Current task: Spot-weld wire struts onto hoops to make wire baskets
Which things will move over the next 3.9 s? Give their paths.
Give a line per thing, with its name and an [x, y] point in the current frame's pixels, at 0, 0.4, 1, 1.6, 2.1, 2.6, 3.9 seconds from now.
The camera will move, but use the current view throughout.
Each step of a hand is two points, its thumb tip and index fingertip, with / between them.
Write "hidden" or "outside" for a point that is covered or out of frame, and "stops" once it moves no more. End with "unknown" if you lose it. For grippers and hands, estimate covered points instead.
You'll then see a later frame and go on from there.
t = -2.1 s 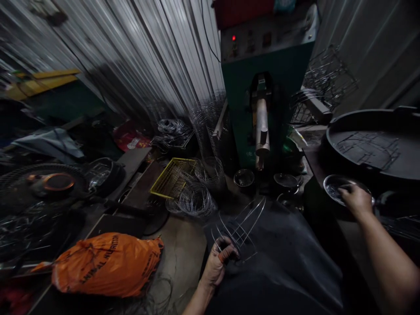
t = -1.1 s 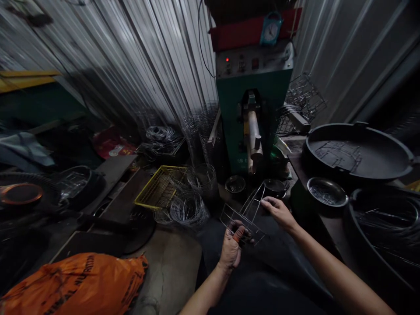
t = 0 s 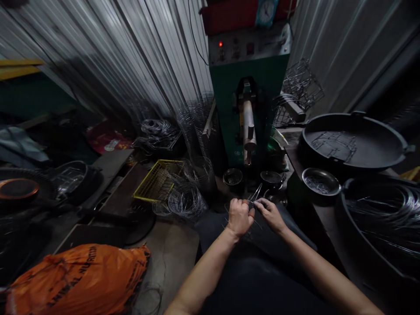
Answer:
curved wire basket with long loop: [245, 213] [245, 213] [241, 205] [238, 188] [237, 181] [239, 181] [245, 216]
short wire strut: [254, 202] [252, 203] [251, 190] [251, 177] [252, 166] [252, 169] hidden
left hand: [252, 209]/[248, 207] [253, 213]/[246, 205] [250, 197]/[245, 194] [251, 184]/[246, 181] [251, 172]/[245, 171] [250, 171]/[244, 170] [237, 259]/[242, 238]
right hand: [254, 202]/[255, 208] [255, 203]/[255, 208] [254, 188]/[252, 195] [253, 176]/[254, 182] [253, 166]/[253, 171] [254, 172]/[251, 175] [247, 205]/[246, 209]

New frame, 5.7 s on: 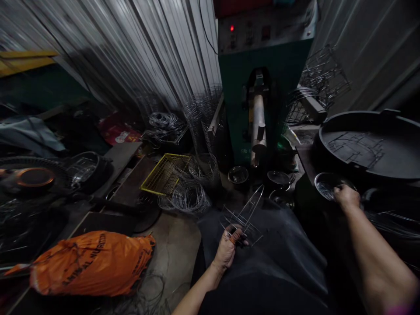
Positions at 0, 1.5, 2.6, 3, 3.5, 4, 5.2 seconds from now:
curved wire basket with long loop: [243, 222] [238, 223] [248, 213] [249, 210] [247, 211] [245, 190] [243, 188]
short wire strut: hidden [253, 201] [257, 203] [258, 201] [258, 195] [260, 177] hidden
left hand: [240, 230]/[239, 228] [238, 233]/[238, 231] [256, 210]/[251, 206] [257, 208]/[251, 204] [257, 203]/[252, 198] [257, 184]/[252, 180] [257, 172]/[250, 170]
right hand: [336, 187]/[337, 187] [255, 201]/[257, 207] [260, 203]/[258, 207] [262, 201]/[259, 205] [261, 195]/[259, 201] [261, 177]/[260, 183] [253, 195]/[250, 194]

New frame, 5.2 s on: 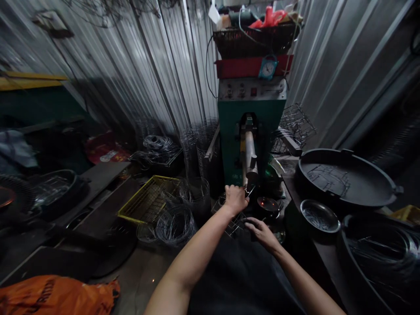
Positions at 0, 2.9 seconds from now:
curved wire basket with long loop: [236, 214] [165, 223]
left hand: [249, 197]/[242, 196] [156, 222]/[159, 220]

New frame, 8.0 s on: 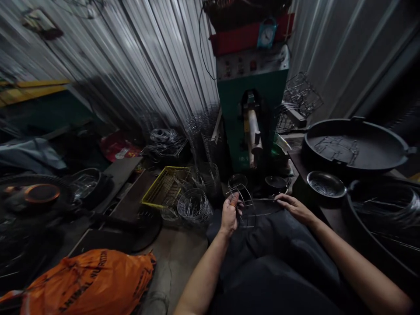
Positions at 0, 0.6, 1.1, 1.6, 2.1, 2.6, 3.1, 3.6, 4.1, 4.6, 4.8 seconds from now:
curved wire grid frame: [241, 207] [242, 208] [239, 196] [243, 191] [247, 182] [247, 179] [245, 179] [244, 179] [244, 178] [248, 179] [250, 178]
long U-shaped wire: [266, 205] [262, 214] [272, 186] [261, 182] [263, 176] [263, 172] [262, 172] [262, 172] [264, 173] [268, 176] [266, 176]
left hand: [239, 195]/[239, 194] [245, 203]/[243, 199] [245, 201]/[242, 194] [246, 190]/[245, 186] [250, 183]/[249, 180] [251, 179]/[249, 176] stops
right hand: [278, 201]/[275, 202] [261, 209]/[256, 211] [283, 182]/[281, 182] [268, 178]/[266, 179] [270, 171]/[267, 172] [269, 166]/[267, 169] [269, 165]/[267, 167] [269, 165]/[267, 167] [275, 168]/[271, 167] [285, 176]/[280, 175] [282, 174]/[279, 174]

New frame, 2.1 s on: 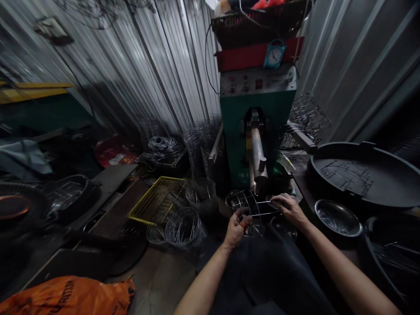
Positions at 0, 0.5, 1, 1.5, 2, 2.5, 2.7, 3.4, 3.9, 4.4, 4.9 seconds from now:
long U-shaped wire: [265, 207] [266, 201] [265, 200] [264, 201] [266, 200] [270, 203] [268, 202] [271, 200] [272, 201] [267, 213] [266, 201]
left hand: [251, 217]/[249, 210] [251, 210]/[249, 204] [251, 208]/[249, 201] stops
right hand: [274, 202]/[271, 202] [273, 196]/[271, 197] [272, 194]/[270, 195] [272, 194]/[270, 195] [279, 196]/[275, 194] [290, 206]/[284, 203] [287, 202]/[283, 201] [287, 200]/[282, 199] [264, 227]/[260, 220] [273, 209]/[271, 209] [274, 203]/[271, 203]

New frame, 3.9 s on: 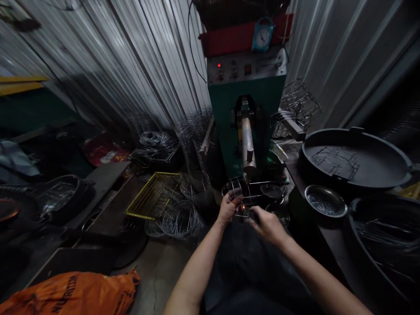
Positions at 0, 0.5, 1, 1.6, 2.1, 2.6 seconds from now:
long U-shaped wire: [262, 189] [259, 201] [257, 189] [256, 192] [257, 190] [257, 189]
left hand: [243, 196]/[240, 190] [243, 196]/[240, 187] [242, 194]/[239, 189] [242, 190]/[241, 186] stops
right hand: [255, 214]/[252, 208] [263, 197]/[262, 196] [265, 191]/[262, 191] [261, 186]/[260, 187] [261, 183]/[259, 184] [260, 183]/[260, 184]

